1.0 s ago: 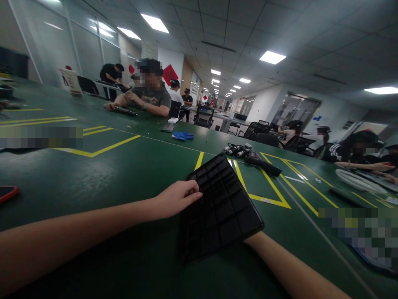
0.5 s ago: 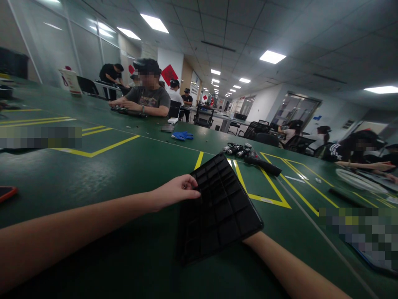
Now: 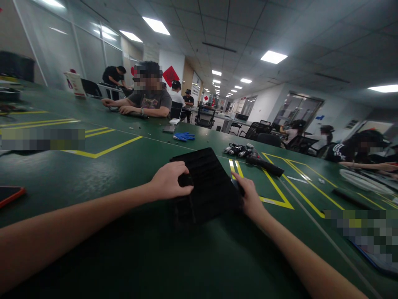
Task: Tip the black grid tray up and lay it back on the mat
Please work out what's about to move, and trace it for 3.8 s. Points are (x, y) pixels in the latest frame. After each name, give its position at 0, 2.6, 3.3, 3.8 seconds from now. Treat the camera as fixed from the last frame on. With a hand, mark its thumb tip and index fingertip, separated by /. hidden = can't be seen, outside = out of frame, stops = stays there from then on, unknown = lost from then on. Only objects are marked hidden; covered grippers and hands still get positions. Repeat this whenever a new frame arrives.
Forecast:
black grid tray: (202, 188) (162, 161) (162, 161) (165, 162)
short black plastic post: (238, 188) (253, 190) stops
left hand: (191, 187)/(187, 178) outside/(230, 291) (187, 191)/(194, 192) (161, 152)/(160, 153)
right hand: (237, 188)/(237, 172) (189, 245)/(187, 257) (253, 186)/(255, 182) (254, 187)/(255, 183)

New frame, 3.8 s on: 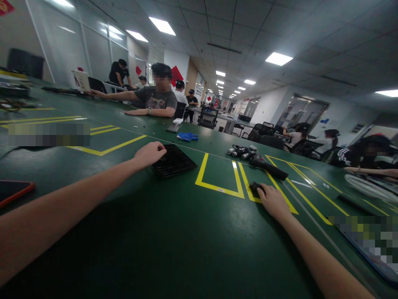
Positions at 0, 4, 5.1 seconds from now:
black grid tray: (171, 161) (220, 209) (205, 182)
short black plastic post: (259, 192) hidden (243, 188)
left hand: (167, 151)/(165, 152) (204, 197)/(202, 199) (194, 183)/(189, 174)

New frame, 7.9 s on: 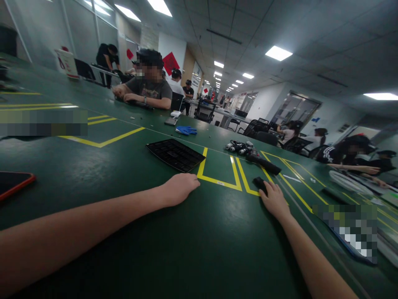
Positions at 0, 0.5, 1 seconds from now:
left hand: (192, 179)/(199, 180) (170, 147)/(172, 148) (180, 151)/(168, 152)

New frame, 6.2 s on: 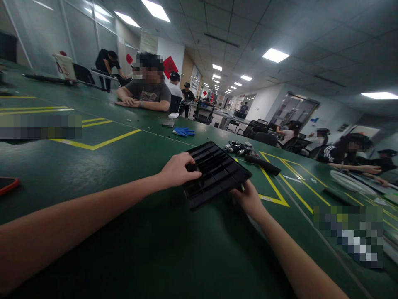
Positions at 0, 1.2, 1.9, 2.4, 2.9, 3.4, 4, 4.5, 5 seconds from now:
black grid tray: (213, 174) (163, 155) (163, 155) (163, 155) (163, 155) (163, 155) (165, 156) (161, 157) (209, 179)
short black plastic post: hidden (261, 191) (261, 191) (261, 191) (261, 191) (255, 189) (254, 189) (253, 188) (234, 196)
left hand: (200, 174)/(193, 169) (203, 188)/(208, 184) unknown

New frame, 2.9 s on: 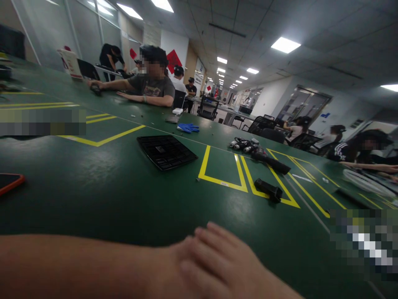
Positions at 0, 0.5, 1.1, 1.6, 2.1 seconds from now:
black grid tray: (167, 152) (167, 152) (169, 153) (165, 154) (214, 177)
short black plastic post: (268, 190) (262, 188) (261, 188) (261, 187) (240, 195)

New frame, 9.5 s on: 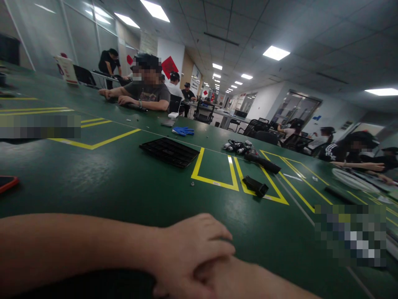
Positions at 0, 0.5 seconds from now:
left hand: outside/(242, 256) (197, 187)/(195, 187)

